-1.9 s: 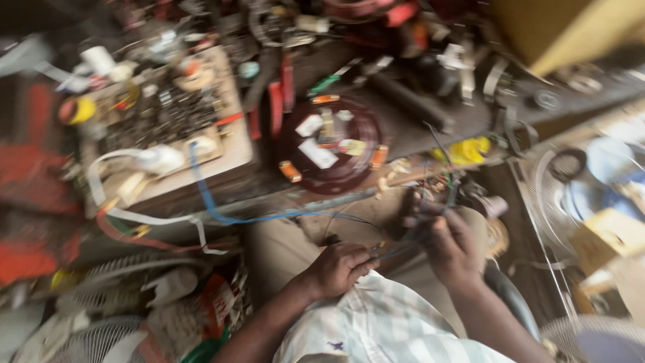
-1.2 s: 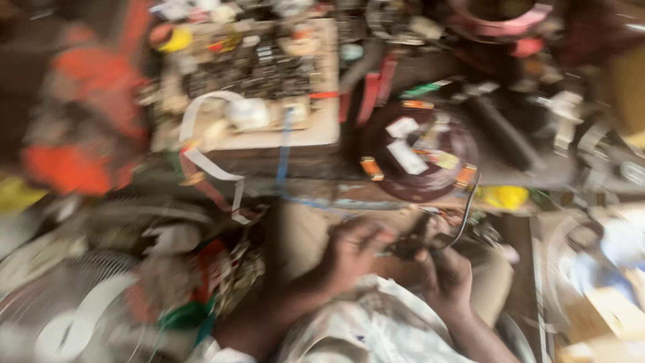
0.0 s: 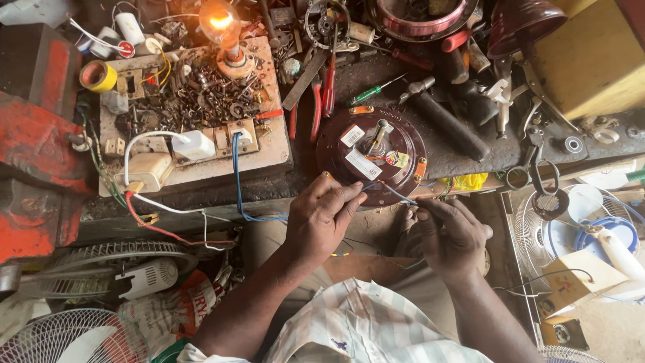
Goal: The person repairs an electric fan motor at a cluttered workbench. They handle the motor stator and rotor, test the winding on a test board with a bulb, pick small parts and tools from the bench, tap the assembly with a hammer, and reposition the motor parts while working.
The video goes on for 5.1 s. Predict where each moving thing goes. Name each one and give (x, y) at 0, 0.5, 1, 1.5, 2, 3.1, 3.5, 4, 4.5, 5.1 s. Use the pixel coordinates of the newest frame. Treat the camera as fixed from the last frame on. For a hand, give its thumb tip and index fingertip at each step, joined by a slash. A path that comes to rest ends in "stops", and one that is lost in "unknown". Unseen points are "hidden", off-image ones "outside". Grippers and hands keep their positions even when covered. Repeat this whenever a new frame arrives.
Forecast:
left hand: (363, 197)/(360, 184) (362, 175)/(360, 163) (358, 171)/(356, 161) (356, 169)/(353, 159) (356, 169)/(352, 159) (353, 167)/(349, 157) (351, 167)/(348, 157) (349, 167)/(345, 157) stops
right hand: (420, 208)/(424, 199) (438, 189)/(441, 182) (432, 185)/(434, 177) (428, 181)/(431, 175) (428, 187)/(428, 180) (417, 184)/(418, 178) (414, 180)/(416, 177) (416, 179)/(418, 174) (419, 150)/(420, 148) (418, 149)/(419, 147)

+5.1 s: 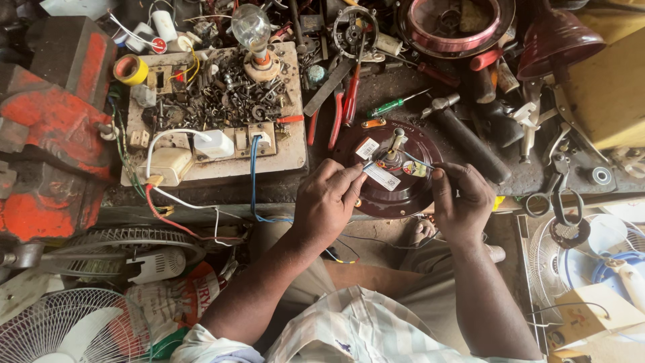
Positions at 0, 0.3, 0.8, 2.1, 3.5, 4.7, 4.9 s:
left hand: (363, 178)/(360, 167) (365, 181)/(361, 171) (385, 190)/(380, 182) (389, 189)/(384, 184) (382, 182)/(376, 178) (386, 160)/(378, 161) (387, 161)/(382, 159)
right hand: (437, 168)/(438, 167) (448, 176)/(449, 175) (448, 187)/(449, 186) (450, 192)/(451, 191) (445, 190)/(446, 189) (445, 191)/(447, 188) (449, 191)/(451, 186)

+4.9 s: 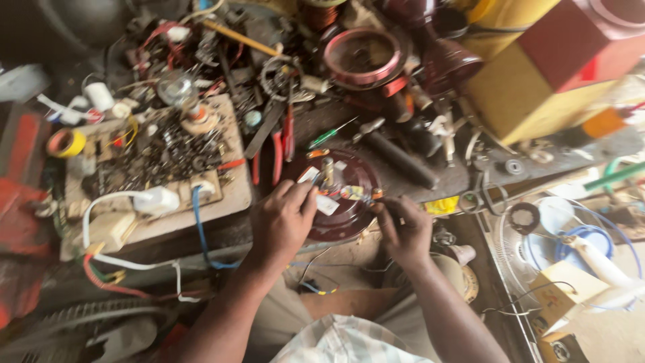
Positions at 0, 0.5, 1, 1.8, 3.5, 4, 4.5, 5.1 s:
blue test lead wires: (222, 265) (232, 265) (238, 265) (164, 343) (220, 270) stops
left hand: (314, 189)/(310, 188) (310, 213)/(304, 209) (273, 323)/(281, 325) outside unknown
right hand: (379, 205)/(379, 201) (407, 210)/(405, 205) (250, 330)/(245, 314) (137, 287)/(110, 257) (350, 348)/(345, 334) (348, 349)/(342, 332) (368, 357)/(366, 340) (483, 257)/(475, 250)

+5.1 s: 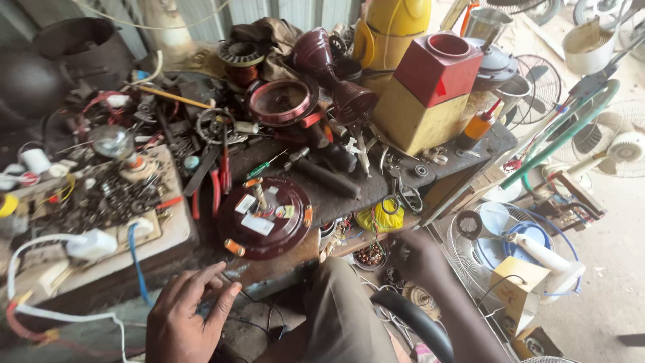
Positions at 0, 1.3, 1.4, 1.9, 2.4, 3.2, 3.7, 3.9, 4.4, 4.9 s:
maroon fan motor cover with copper-wound stator: (265, 217) (267, 210) (268, 212) (268, 212) (218, 229) (185, 270) (165, 212) (125, 189) (1, 292) outside
left hand: (234, 287)/(221, 265) (254, 190)/(239, 178) (260, 186)/(247, 182) (257, 183)/(250, 186) (198, 208)/(217, 204) (116, 292)/(150, 263) (73, 243)/(96, 217) (40, 205)/(67, 181) outside outside
right hand: (397, 243)/(388, 238) (371, 149)/(371, 146) (368, 140)/(371, 137) (368, 170)/(367, 167) (298, 226)/(303, 204) (173, 322)/(156, 306) (59, 259)/(37, 240) (3, 188)/outside outside (155, 129)/(166, 117)

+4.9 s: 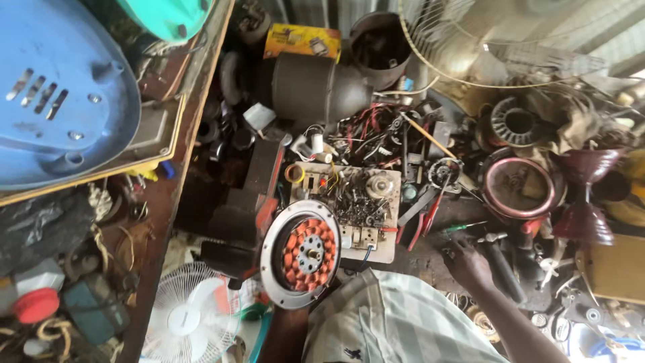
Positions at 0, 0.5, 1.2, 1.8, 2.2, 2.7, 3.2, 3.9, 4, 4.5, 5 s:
maroon fan motor cover with copper-wound stator: (301, 254) (316, 250) (244, 205) (215, 208) (222, 202) (228, 206) (230, 204) (235, 195) (240, 193) (240, 198) (234, 198)
left hand: (300, 240)/(322, 236) (305, 237)/(329, 231) (198, 253)/(217, 232) (174, 228)/(190, 220) (186, 219)/(191, 210) (195, 219)/(195, 207) (201, 217)/(200, 206) (218, 213)/(213, 200) (222, 209)/(217, 197) (225, 212)/(217, 199) (215, 212)/(214, 197)
right hand: (437, 247)/(443, 230) (403, 230)/(401, 220) (264, 161)/(264, 176) (238, 163)/(242, 177) (244, 159)/(258, 167) (385, 225)/(382, 218) (454, 237)/(456, 226) (480, 239)/(483, 231) (483, 240)/(486, 233) (479, 241)/(481, 234) (488, 255)/(488, 248)

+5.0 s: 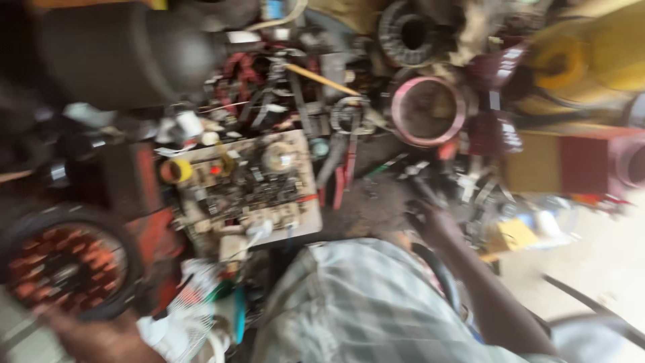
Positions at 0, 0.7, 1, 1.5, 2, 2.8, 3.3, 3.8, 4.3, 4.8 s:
maroon fan motor cover with copper-wound stator: (66, 266) (67, 269) (66, 267) (61, 267) (59, 257) (50, 262) (60, 263) (61, 258) stops
red-handled screwdriver: (351, 161) (351, 161) (342, 174) (371, 154) (365, 170) stops
tangle of red and black scrap wires: (242, 81) (242, 81) (242, 81) (242, 81) (242, 81) (242, 81) (242, 81) (242, 81) (252, 92) (255, 42)
left hand: (31, 309)/(37, 275) (28, 316)/(36, 288) (24, 316)/(35, 286) (13, 314)/(27, 286) (9, 301)/(27, 280) outside/(15, 283) (14, 307)/(31, 283) (12, 295)/(25, 273) (13, 288)/(25, 269) (14, 293)/(31, 273)
right hand: (402, 212)/(402, 201) (329, 161)/(342, 127) (316, 148)/(338, 120) (343, 160)/(347, 137) (258, 133)/(257, 116) (212, 217)/(208, 211) (254, 214)/(249, 208) (277, 124)/(275, 116) (237, 115)/(212, 114) (203, 70)/(197, 72)

